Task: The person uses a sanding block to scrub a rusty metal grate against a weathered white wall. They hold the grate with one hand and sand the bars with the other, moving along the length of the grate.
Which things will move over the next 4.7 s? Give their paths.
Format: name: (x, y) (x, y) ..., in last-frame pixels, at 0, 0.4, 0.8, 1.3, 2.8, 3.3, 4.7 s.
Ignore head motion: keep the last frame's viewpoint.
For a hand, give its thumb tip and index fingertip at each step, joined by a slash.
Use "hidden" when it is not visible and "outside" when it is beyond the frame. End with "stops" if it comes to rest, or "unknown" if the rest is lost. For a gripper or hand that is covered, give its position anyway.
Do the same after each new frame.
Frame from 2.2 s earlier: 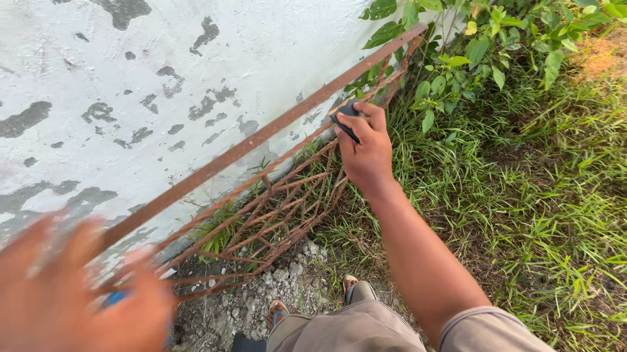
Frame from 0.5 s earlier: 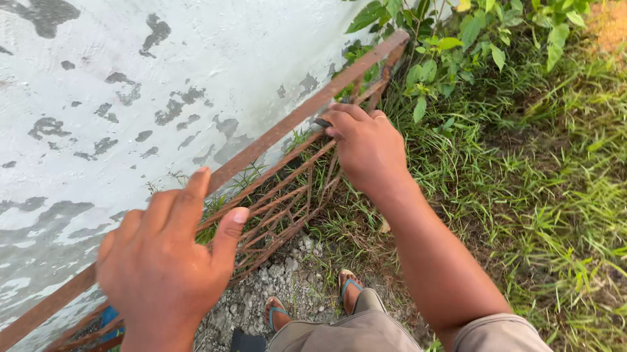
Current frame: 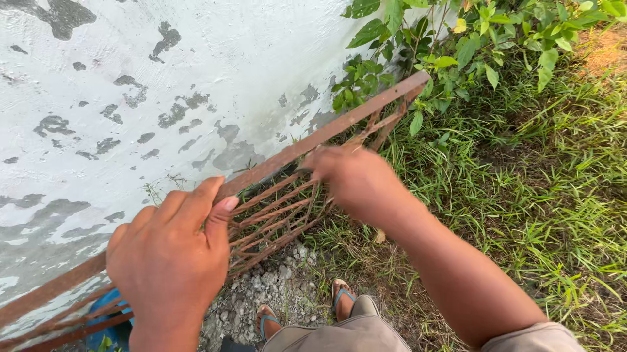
rusty metal grate: (250, 210) (246, 208) (244, 212) (233, 220) (207, 195) (131, 237) (199, 210)
dark folded sandpaper block: (312, 164) (310, 160) (338, 140) (269, 181) (140, 217) (115, 241) (260, 147)
left hand: (231, 198)/(217, 180) (222, 193)/(216, 174) (219, 189)/(212, 174) (219, 187)/(207, 173) outside/(49, 277) outside outside
right hand: (339, 167)/(319, 156) (325, 177)/(311, 171) (319, 163)/(312, 165) (297, 183)/(278, 179) (163, 238)/(127, 227) (146, 252)/(123, 241) (263, 142)/(259, 128)

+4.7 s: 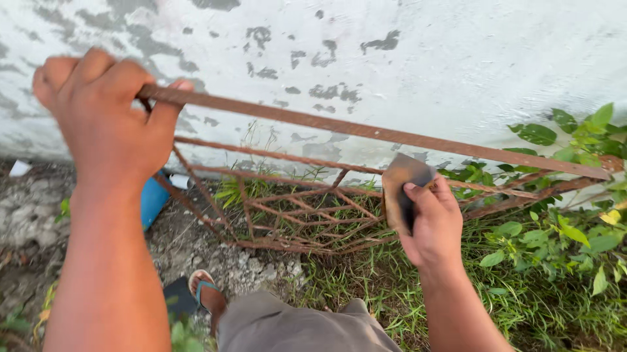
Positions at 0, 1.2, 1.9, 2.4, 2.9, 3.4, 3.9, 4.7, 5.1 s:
rusty metal grate: (328, 193) (322, 202) (335, 212) (366, 216) (366, 194) (352, 182) (337, 180) (328, 174) (315, 179)
dark folded sandpaper block: (405, 188) (488, 203) (456, 234) (442, 208) (472, 197) (444, 172) (423, 155) (403, 154) (355, 180)
left hand: (167, 104)/(145, 106) (141, 116)/(109, 122) (293, 187)/(289, 112) (359, 155)/(323, 152) (376, 124)/(373, 104) (364, 116)/(359, 95) (338, 131)/(332, 102) (287, 164)/(273, 168) (276, 164)/(265, 168)
right hand: (412, 188)/(418, 174) (488, 211)/(510, 194) (479, 237)/(493, 225) (473, 228)/(459, 211) (460, 195)/(461, 184) (441, 176)/(443, 168) (432, 168)/(436, 153) (407, 168)/(410, 153) (353, 200)/(353, 178)

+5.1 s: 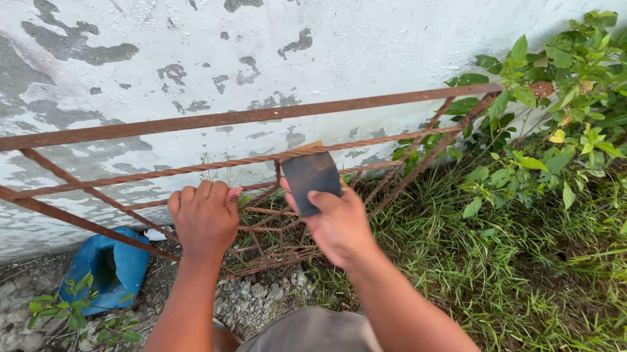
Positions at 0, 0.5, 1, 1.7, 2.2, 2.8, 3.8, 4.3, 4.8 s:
rusty metal grate: (274, 191) (283, 193) (281, 192) (284, 201) (278, 195) (282, 199) (281, 202) (282, 205) (285, 210)
dark folded sandpaper block: (312, 179) (364, 138) (356, 143) (414, 212) (333, 211) (356, 167) (366, 171) (415, 189) (392, 184)
left hand: (233, 189)/(223, 197) (239, 191)/(225, 201) (238, 191)/(223, 202) (240, 200)/(225, 215) (241, 197)/(224, 201) (243, 202)/(224, 213) (244, 205)/(225, 217) (242, 207)/(221, 222) (243, 217)/(225, 226)
right hand: (316, 197)/(310, 177) (362, 176)/(347, 129) (357, 184)/(338, 155) (421, 214)/(425, 194) (326, 222)/(324, 193) (370, 174)/(356, 160) (376, 169)/(363, 157) (417, 185)/(411, 176) (397, 176)/(385, 165)

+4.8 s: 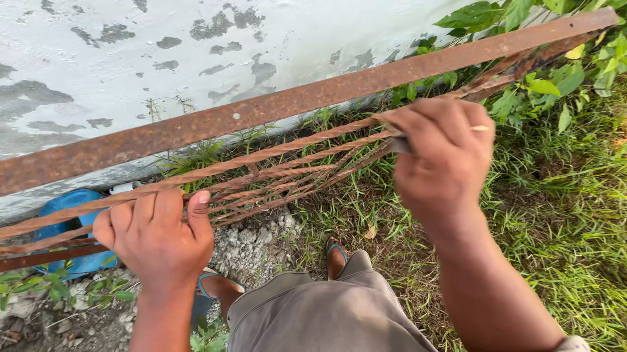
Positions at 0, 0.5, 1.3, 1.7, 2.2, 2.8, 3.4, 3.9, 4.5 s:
rusty metal grate: (257, 179) (260, 182) (257, 188) (256, 191) (258, 193) (256, 192) (251, 191) stops
dark folded sandpaper block: (397, 137) (404, 140) (452, 146) (388, 156) (434, 147) (435, 147) (379, 152) (405, 139) (436, 140)
left hand: (200, 195)/(179, 209) (202, 201)/(183, 209) (192, 209)/(174, 223) (197, 213)/(178, 232) (190, 219)/(172, 233) (192, 217)/(170, 246) (191, 211)/(170, 235) (184, 212)/(167, 227) (186, 210)/(169, 221)
right hand: (403, 125)/(387, 111) (396, 126)/(381, 114) (436, 135)/(435, 127) (406, 149)/(389, 130) (438, 147)/(422, 128) (433, 140)/(419, 123) (398, 148)/(391, 135) (424, 141)/(417, 124) (435, 139)/(425, 118)

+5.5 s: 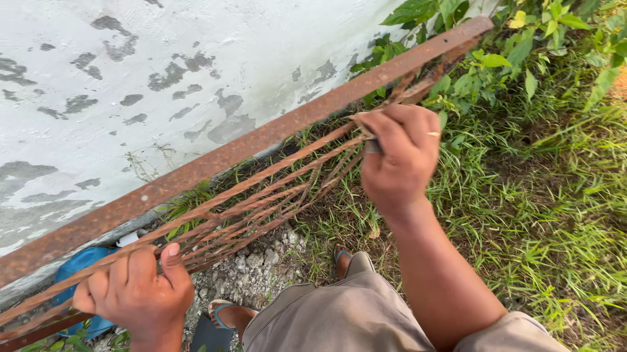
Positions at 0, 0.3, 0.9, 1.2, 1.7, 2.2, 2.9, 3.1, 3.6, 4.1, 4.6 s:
rusty metal grate: (225, 215) (227, 216) (232, 216) (233, 218) (232, 215) (229, 204) (224, 200) (215, 193) (184, 197) (177, 185) (195, 188)
dark folded sandpaper block: (368, 138) (375, 138) (390, 140) (467, 122) (420, 94) (428, 127) (411, 63) (340, 146) (291, 127) (248, 140) (248, 164)
left hand: (171, 247)/(156, 269) (172, 251)/(160, 268) (174, 251)/(161, 270) (172, 256)/(159, 272) (176, 251)/(164, 268) (171, 238)/(158, 259) (169, 221)/(155, 243) (166, 213)/(149, 229) (138, 217)/(127, 219) (146, 209)/(145, 215) (147, 218)/(152, 214)
right hand: (382, 131)/(374, 118) (383, 133)/(366, 115) (402, 138)/(395, 123) (461, 119)/(479, 95) (409, 110)/(444, 64) (434, 135)/(412, 123) (411, 80)/(390, 65) (361, 151)/(336, 139) (296, 138)/(274, 127) (259, 156)/(239, 150) (277, 168)/(249, 163)

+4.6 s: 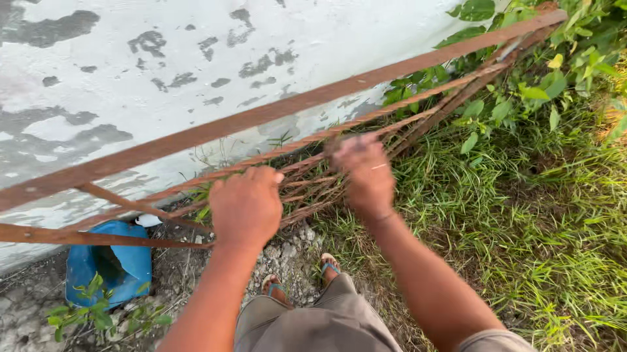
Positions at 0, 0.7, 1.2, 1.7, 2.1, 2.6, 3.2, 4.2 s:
rusty metal grate: (313, 161) (324, 167) (323, 169) (325, 176) (324, 179) (328, 183) stops
dark folded sandpaper block: (343, 152) (429, 125) (418, 151) (415, 157) (382, 168) (371, 174) (393, 173) (404, 177)
left hand: (273, 180)/(274, 179) (274, 186)/(265, 188) (274, 187)/(266, 192) (278, 194)/(270, 196) (276, 198)/(268, 202) (280, 202)/(272, 206) (280, 207)/(270, 211) (280, 210)/(272, 213)
right hand: (368, 158)/(345, 150) (419, 142)/(408, 135) (428, 147)/(438, 130) (408, 151)/(417, 150) (374, 163)/(374, 153) (380, 171)/(369, 162) (399, 169)/(389, 163) (408, 177)/(401, 164)

